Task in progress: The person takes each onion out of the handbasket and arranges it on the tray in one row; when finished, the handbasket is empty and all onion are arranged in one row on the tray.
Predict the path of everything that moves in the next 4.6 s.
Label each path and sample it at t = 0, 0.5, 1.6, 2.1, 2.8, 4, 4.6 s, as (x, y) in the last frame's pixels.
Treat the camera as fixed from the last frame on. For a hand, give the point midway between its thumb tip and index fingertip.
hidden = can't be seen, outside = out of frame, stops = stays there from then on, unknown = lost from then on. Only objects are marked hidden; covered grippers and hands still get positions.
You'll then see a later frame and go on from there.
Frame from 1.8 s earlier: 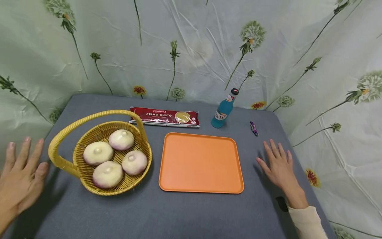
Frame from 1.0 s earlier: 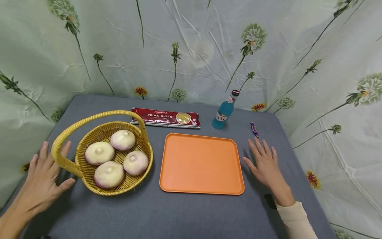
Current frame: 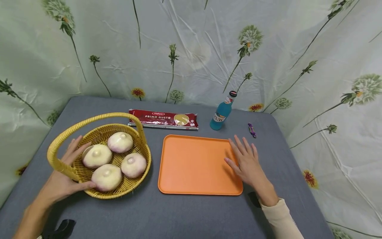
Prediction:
right hand: (226, 150) (212, 148) (179, 150) (162, 153) (139, 160) (125, 167) (124, 167)

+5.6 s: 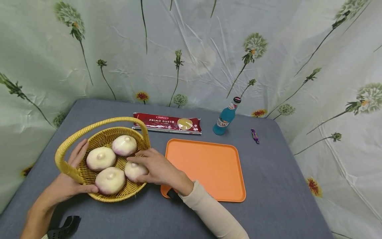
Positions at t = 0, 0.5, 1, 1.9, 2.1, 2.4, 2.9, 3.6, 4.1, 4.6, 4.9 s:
white and purple onion: (137, 170) (136, 170) (136, 170) (136, 168) (137, 167) (142, 165) (151, 161) (166, 157) (181, 156) (190, 155) (195, 155)
right hand: (128, 170) (128, 171) (129, 170) (131, 169) (132, 169) (137, 167) (147, 164) (162, 160) (177, 158) (188, 157) (192, 157)

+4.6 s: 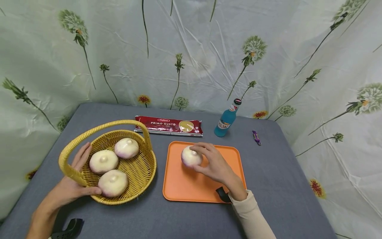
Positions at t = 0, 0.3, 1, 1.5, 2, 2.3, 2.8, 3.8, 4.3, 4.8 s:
white and purple onion: (192, 157) (196, 156) (212, 154) (222, 153) (228, 151) (231, 152) stops
right hand: (189, 159) (194, 159) (209, 156) (219, 155) (226, 153) (229, 153) stops

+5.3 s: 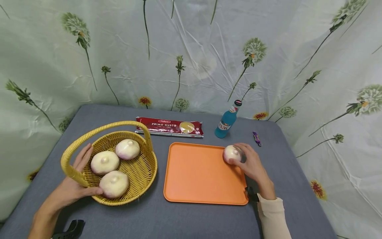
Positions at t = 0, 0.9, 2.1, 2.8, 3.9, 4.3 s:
right hand: (231, 154) (220, 149) (201, 151) (188, 154) (168, 165) (161, 170)

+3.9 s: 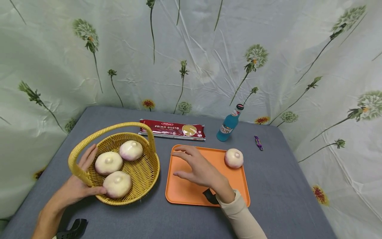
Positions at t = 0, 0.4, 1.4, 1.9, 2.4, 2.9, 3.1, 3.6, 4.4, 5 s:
right hand: (171, 166) (163, 170) (136, 185) (125, 192) (118, 193) (112, 192) (111, 192) (110, 189) (110, 186) (111, 186)

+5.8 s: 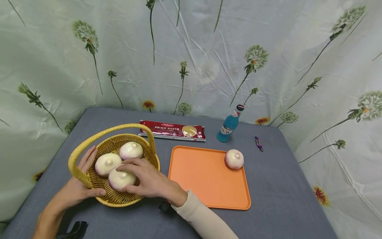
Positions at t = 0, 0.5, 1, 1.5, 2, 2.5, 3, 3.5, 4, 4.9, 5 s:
white and purple onion: (122, 179) (129, 175) (135, 173) (146, 171) (155, 168) (164, 163) (179, 159) (188, 158) (195, 157) (212, 152) (214, 152)
right hand: (117, 181) (123, 178) (131, 177) (141, 174) (150, 171) (160, 165) (176, 162) (186, 162) (193, 159) (208, 154) (210, 153)

